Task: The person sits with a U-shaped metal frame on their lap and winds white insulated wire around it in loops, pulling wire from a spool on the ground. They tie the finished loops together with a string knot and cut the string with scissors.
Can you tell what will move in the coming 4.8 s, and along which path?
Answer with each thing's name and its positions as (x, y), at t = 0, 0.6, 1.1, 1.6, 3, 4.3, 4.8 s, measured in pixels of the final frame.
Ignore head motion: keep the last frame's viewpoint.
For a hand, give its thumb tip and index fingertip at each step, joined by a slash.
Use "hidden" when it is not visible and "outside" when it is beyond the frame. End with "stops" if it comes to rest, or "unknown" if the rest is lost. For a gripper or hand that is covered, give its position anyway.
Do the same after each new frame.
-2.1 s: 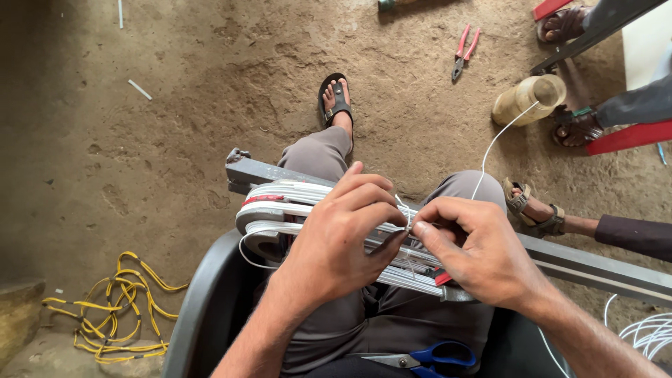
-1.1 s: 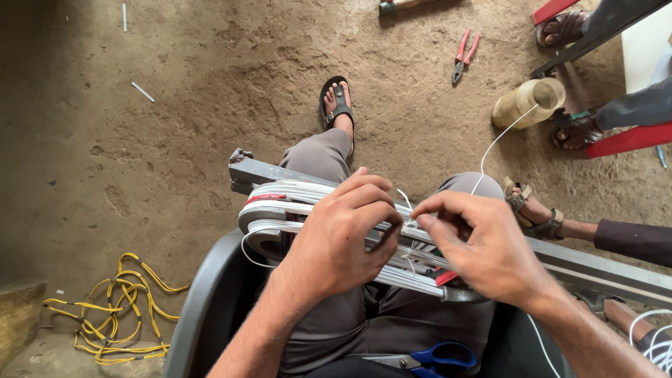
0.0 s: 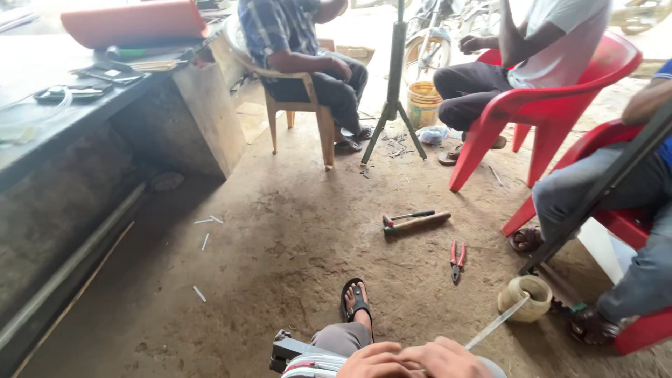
metal winding frame with white wire coils: (320, 365) outside outside outside outside outside outside
white string: (485, 331) (407, 344) (420, 339) (431, 325) (420, 326) (436, 327) (481, 321)
left hand: outside/(421, 370) (390, 360)/(387, 357) (391, 368)/(389, 363) (388, 363)/(389, 356) (389, 360)/(389, 357) (379, 363)/(382, 363) (390, 360)/(389, 356)
right hand: (410, 364)/(405, 350) outside outside outside outside unknown

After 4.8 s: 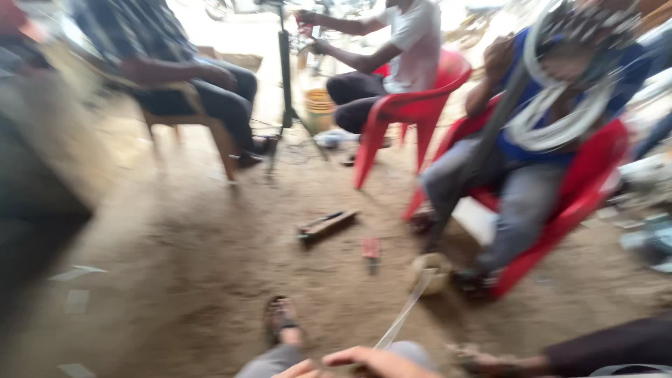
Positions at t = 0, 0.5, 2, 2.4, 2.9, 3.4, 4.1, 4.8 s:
white string: (401, 317) (401, 329) (362, 352) (374, 353) (377, 353) (385, 353) (380, 347) (382, 354)
right hand: (358, 366)/(340, 356) (401, 362)/(399, 359) outside outside outside outside outside outside

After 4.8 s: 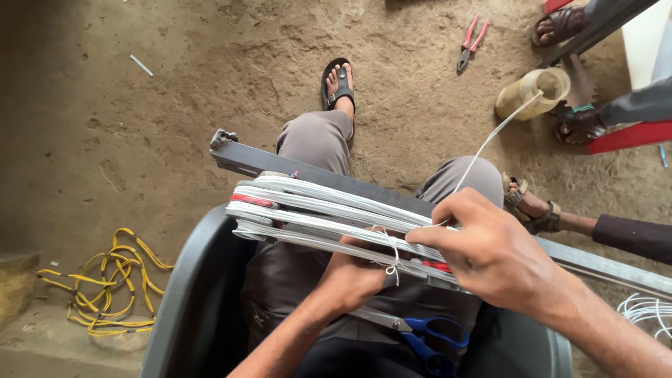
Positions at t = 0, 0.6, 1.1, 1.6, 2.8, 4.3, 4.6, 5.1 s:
metal winding frame with white wire coils: (357, 226) (357, 223) (355, 226) (357, 225) (355, 216) stops
white string: (481, 150) (483, 146) (474, 151) (475, 154) (464, 138) (452, 139) stops
left hand: (393, 261)/(397, 252) (397, 259)/(403, 251) (402, 259)/(404, 253) (402, 257)/(404, 250) (397, 238)/(404, 230) (399, 249)/(413, 222) (400, 256)/(413, 227) (400, 274)/(411, 230)
right hand: (444, 255)/(413, 237) (439, 256)/(422, 236) (447, 238)/(436, 223) (455, 239)/(437, 225) (425, 222)/(416, 201) (434, 217)/(419, 204) (437, 225)/(416, 211) (437, 223)/(416, 205)

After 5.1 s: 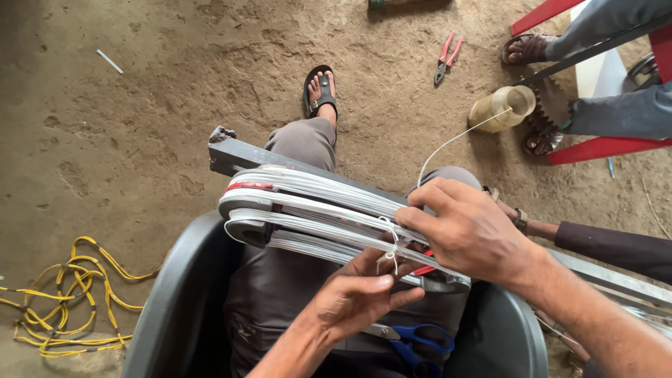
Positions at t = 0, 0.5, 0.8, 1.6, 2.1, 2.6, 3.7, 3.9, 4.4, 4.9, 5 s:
white string: (439, 150) (455, 155) (478, 157) (469, 163) (459, 166) (472, 163) (480, 152) (478, 156) (460, 158) (476, 176) (473, 179)
left hand: (387, 284)/(397, 240) (392, 356)/(399, 290) (409, 233)/(413, 221) (417, 201)/(416, 193) (410, 232)/(412, 221) (402, 217)/(407, 211) (415, 223)/(418, 201) (409, 225)/(442, 206) (424, 222)/(437, 211) (429, 181)/(422, 177) (414, 184)/(406, 179)
right hand: (423, 233)/(404, 217) (427, 211)/(426, 206) (432, 217)/(426, 203) (440, 217)/(432, 221) (441, 221)/(441, 221) (432, 229)/(433, 222) (426, 210)/(420, 215) (424, 209)/(419, 213) (430, 230)/(424, 215) (425, 245)/(420, 229) (428, 250)/(418, 233)

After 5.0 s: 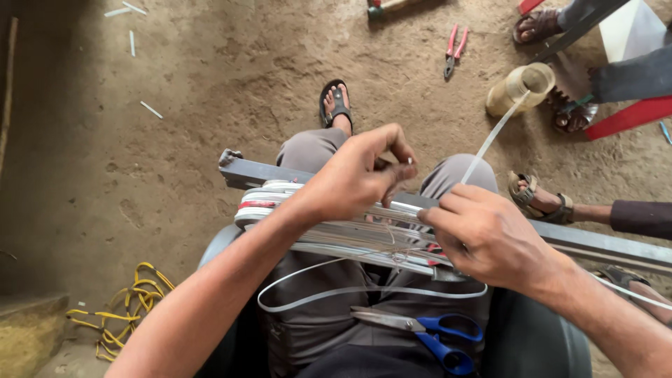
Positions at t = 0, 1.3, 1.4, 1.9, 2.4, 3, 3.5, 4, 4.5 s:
white string: (476, 160) (492, 164) (487, 153) (450, 156) (450, 140) (468, 145) (479, 150) (478, 149) (481, 158)
left hand: (415, 173)/(408, 170) (437, 202)/(437, 188) (439, 211)/(439, 199) (307, 252)/(286, 227) (245, 227)/(236, 222) (223, 231)/(233, 214) (227, 225)/(227, 216) (241, 238)/(242, 216) (454, 320)/(468, 291)
right hand: (442, 239)/(428, 222) (440, 225)/(440, 234) (439, 216)/(433, 220) (427, 192)/(423, 198) (418, 169)/(415, 176) (408, 174)/(406, 181) (402, 168)/(397, 174) (403, 174)/(401, 180) (403, 173)/(403, 179)

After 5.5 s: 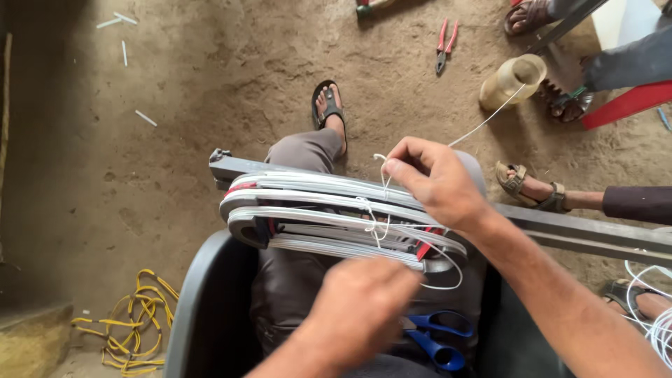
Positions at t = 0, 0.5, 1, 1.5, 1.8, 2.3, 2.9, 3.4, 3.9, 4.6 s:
metal winding frame with white wire coils: (344, 215) (340, 217) (335, 219) (331, 215) (332, 216) (317, 211) (320, 213) (322, 211) (320, 211) (340, 207)
white string: (457, 142) (447, 145) (433, 154) (437, 150) (435, 154) (429, 158) (431, 157) (430, 158) (428, 159) (425, 149)
left hand: (395, 304)/(408, 284) (339, 239)/(348, 225) (344, 239)/(341, 227) (325, 233)/(319, 223) (279, 240)/(285, 221) (439, 299)/(439, 293) (440, 283)/(448, 277) (407, 268)/(413, 270) (385, 262)/(390, 264) (262, 238)/(267, 230)
right hand: (385, 165)/(387, 171) (402, 177)/(406, 178) (417, 221)/(413, 208) (405, 230)/(399, 217) (407, 227)/(397, 216) (399, 210)/(394, 201) (400, 222)/(388, 211) (405, 222)/(389, 209) (413, 217)/(409, 211) (421, 201)/(415, 194)

